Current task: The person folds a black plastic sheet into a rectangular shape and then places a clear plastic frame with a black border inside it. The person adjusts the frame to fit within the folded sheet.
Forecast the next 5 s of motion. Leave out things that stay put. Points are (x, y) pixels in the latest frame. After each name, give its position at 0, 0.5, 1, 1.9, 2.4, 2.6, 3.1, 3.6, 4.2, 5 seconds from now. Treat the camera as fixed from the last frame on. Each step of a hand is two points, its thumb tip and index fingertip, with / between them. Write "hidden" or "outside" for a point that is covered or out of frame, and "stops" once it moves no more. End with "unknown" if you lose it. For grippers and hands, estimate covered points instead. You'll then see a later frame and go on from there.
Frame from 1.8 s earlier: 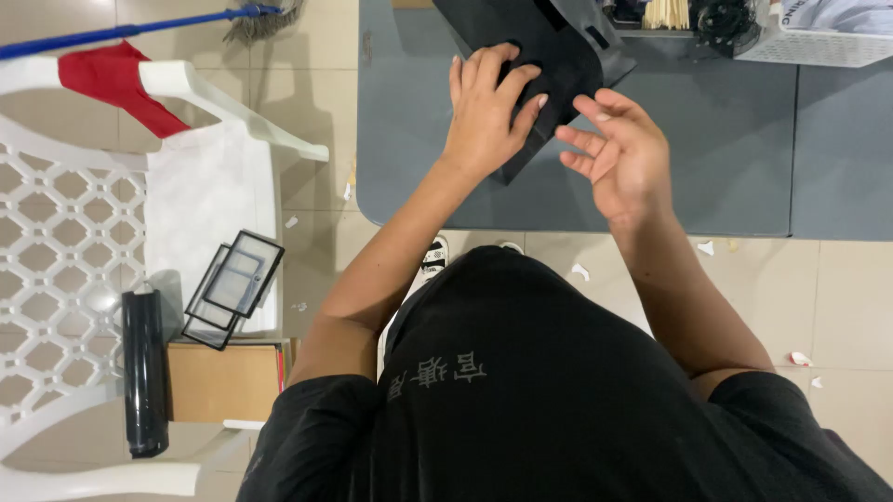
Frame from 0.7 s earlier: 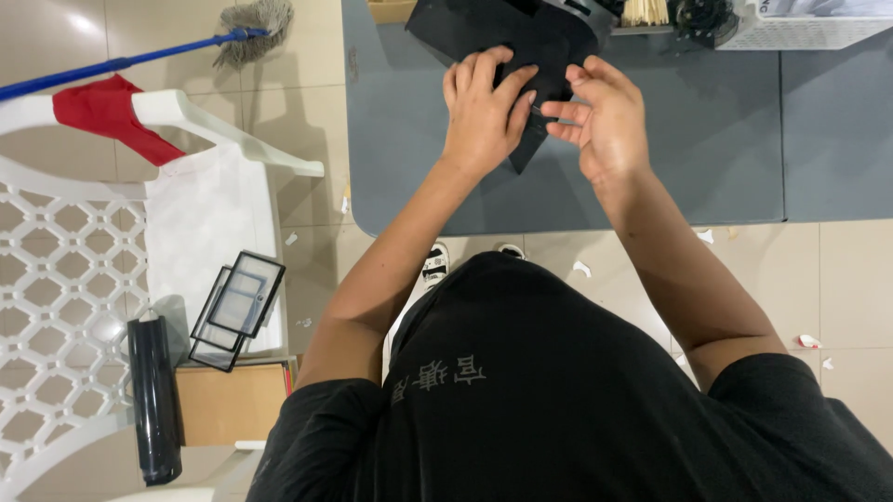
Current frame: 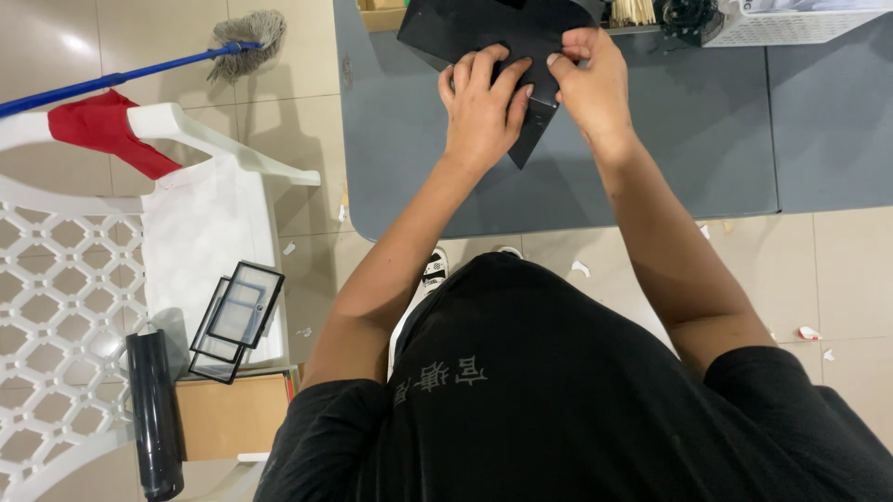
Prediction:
left hand: (526, 90)/(526, 62) (529, 91)/(533, 60) (532, 72)/(545, 31) (538, 54)/(530, 46) (529, 80)/(523, 73) (526, 88)/(520, 81) (524, 93)/(520, 82) (515, 73)/(514, 68) (502, 76)/(497, 55) (494, 70)/(491, 58)
right hand: (552, 57)/(563, 38) (562, 54)/(563, 42) (559, 55)/(562, 44) (581, 49)/(586, 24) (557, 46)/(566, 22) (554, 38)/(570, 24) (561, 44)/(562, 23) (552, 50)/(564, 26) (546, 86)/(548, 65) (538, 94)/(533, 88)

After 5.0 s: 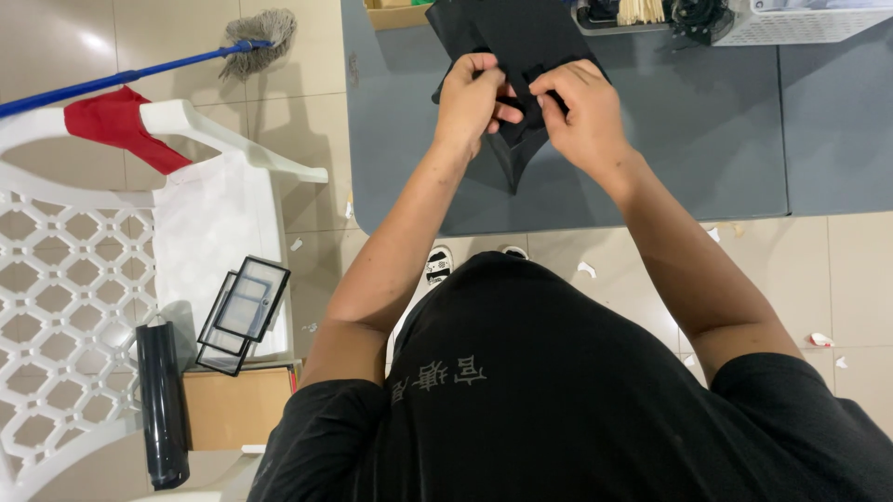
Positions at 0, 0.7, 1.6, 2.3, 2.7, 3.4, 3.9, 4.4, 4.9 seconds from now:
black plastic sheet: (519, 63) (511, 68) (511, 68) (511, 69) (508, 66) (496, 67) (507, 66) stops
left hand: (499, 73)/(497, 61) (519, 86)/(501, 78) (512, 90)/(502, 82) (509, 92)/(499, 86) (505, 91)/(497, 87) (501, 86)/(490, 87) (499, 87)/(491, 81) (515, 92)/(490, 74) (504, 97)/(490, 89)
right hand: (543, 97)/(538, 91) (549, 99)/(542, 91) (537, 99)/(536, 93) (534, 96)/(539, 87) (534, 136)/(531, 101) (551, 94)/(558, 62) (547, 113)/(567, 74) (542, 117)/(566, 80) (540, 122)/(563, 84)

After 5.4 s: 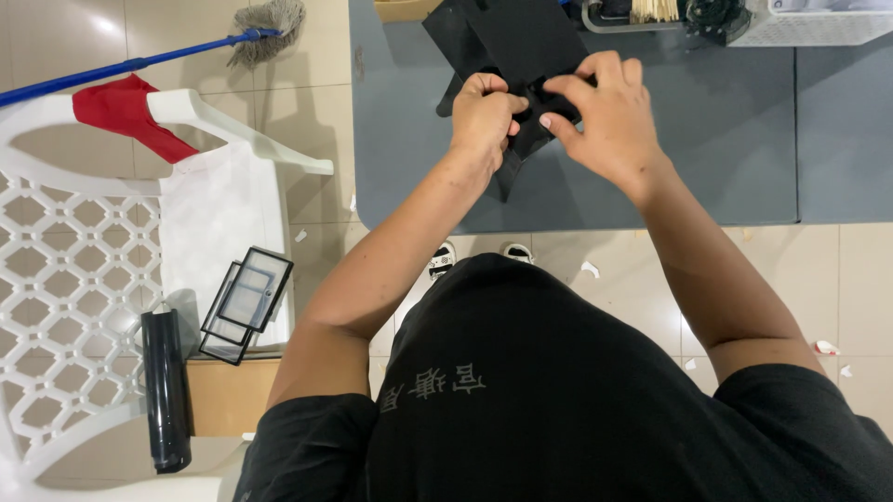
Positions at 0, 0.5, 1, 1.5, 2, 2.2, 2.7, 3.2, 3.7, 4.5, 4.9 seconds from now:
left hand: (522, 99)/(505, 89) (519, 103)/(501, 95) (533, 111)/(518, 96) (528, 106)/(512, 94) (518, 88)/(509, 85) (513, 84)/(506, 85) (530, 100)/(508, 95) (529, 101)/(504, 93) (523, 93)/(509, 89) (532, 98)/(528, 90) (530, 99)/(527, 93)
right hand: (548, 121)/(554, 88) (545, 101)/(534, 90) (556, 112)/(548, 103) (558, 114)/(552, 102) (549, 129)/(556, 108) (555, 127)/(552, 112) (528, 146)/(527, 140) (582, 91)/(584, 65) (546, 127)/(556, 108) (539, 141)/(560, 104) (543, 144)/(557, 117)

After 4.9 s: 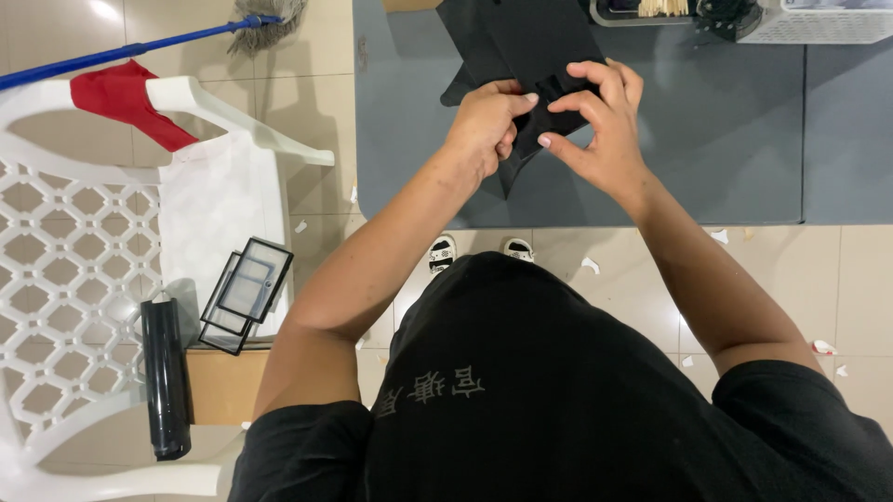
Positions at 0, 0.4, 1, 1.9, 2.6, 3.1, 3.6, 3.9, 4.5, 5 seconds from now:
black plastic sheet: (527, 64) (529, 62) (539, 60) (535, 61) (533, 61) (531, 65) (528, 63) (524, 64) (510, 71) (524, 61)
left hand: (531, 96)/(527, 89) (528, 100)/(527, 88) (511, 73)/(545, 88) (540, 103)/(552, 89) (535, 99)/(553, 99) (539, 98)/(551, 110) (519, 85)/(549, 106) (523, 101)/(540, 114) (524, 106)/(514, 118) (525, 98)/(519, 94)
right hand: (543, 142)/(557, 115) (553, 115)/(560, 94) (563, 108)/(560, 97) (548, 107)/(559, 97) (548, 105)/(559, 100) (547, 113)/(558, 106) (549, 113)/(554, 114) (546, 119)/(547, 124) (555, 103)/(556, 88) (561, 101)/(560, 85)

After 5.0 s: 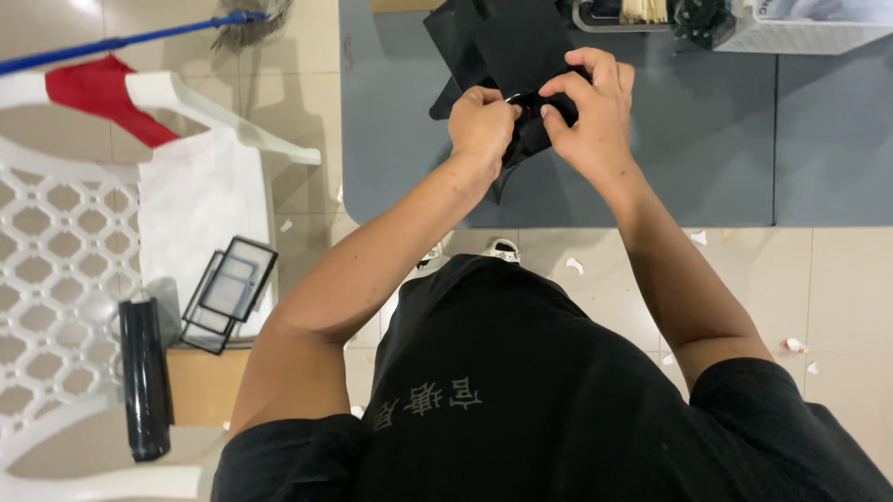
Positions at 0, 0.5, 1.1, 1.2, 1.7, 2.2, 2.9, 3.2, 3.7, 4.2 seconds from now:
black plastic sheet: (513, 72) (532, 73) (557, 65) (557, 63) (559, 62) (558, 62) (553, 57) (564, 53) stops
left hand: (513, 108)/(507, 103) (532, 113)/(527, 107) (544, 93)/(548, 77) (551, 98)/(546, 84) (558, 98)/(550, 81) (560, 102)/(551, 85) (545, 75)/(543, 72) (550, 84)/(550, 76) (553, 81)/(583, 84) (568, 117)/(579, 81)
right hand: (548, 113)/(548, 98) (560, 118)/(561, 106) (586, 109)/(579, 88) (585, 104)/(570, 89) (585, 98)/(577, 89) (586, 100)/(581, 99) (592, 107)/(585, 95) (594, 111)/(588, 102) (609, 91)/(606, 95) (615, 75)/(612, 77)

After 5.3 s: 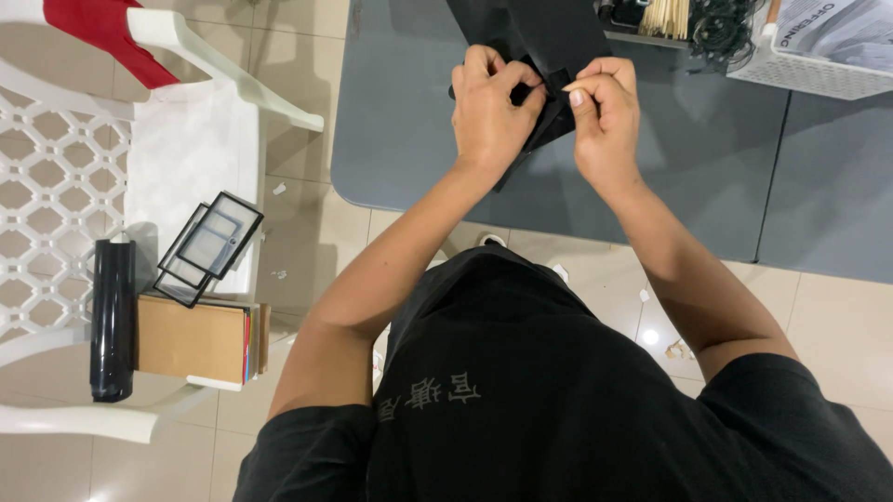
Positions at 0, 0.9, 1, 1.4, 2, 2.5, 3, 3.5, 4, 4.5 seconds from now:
black plastic sheet: (537, 59) (534, 61) (535, 61) (532, 61) (534, 62) (531, 56) (534, 62) (531, 66) (522, 72) (563, 72)
left hand: (541, 92)/(533, 89) (549, 94)/(545, 89) (549, 97)/(545, 92) (544, 98)/(539, 94) (532, 99)/(532, 89) (542, 89)/(529, 91) (528, 94)/(505, 62) (514, 96)/(505, 69) (441, 25)/outside (476, 93)/(469, 66)
right hand: (575, 93)/(571, 95) (574, 93)/(572, 97) (574, 93)/(574, 97) (568, 98)/(567, 101) (559, 94)/(565, 82) (555, 86)/(572, 75) (560, 111)/(560, 103) (556, 103)/(597, 51) (524, 89)/(575, 0) (542, 93)/(523, 15)

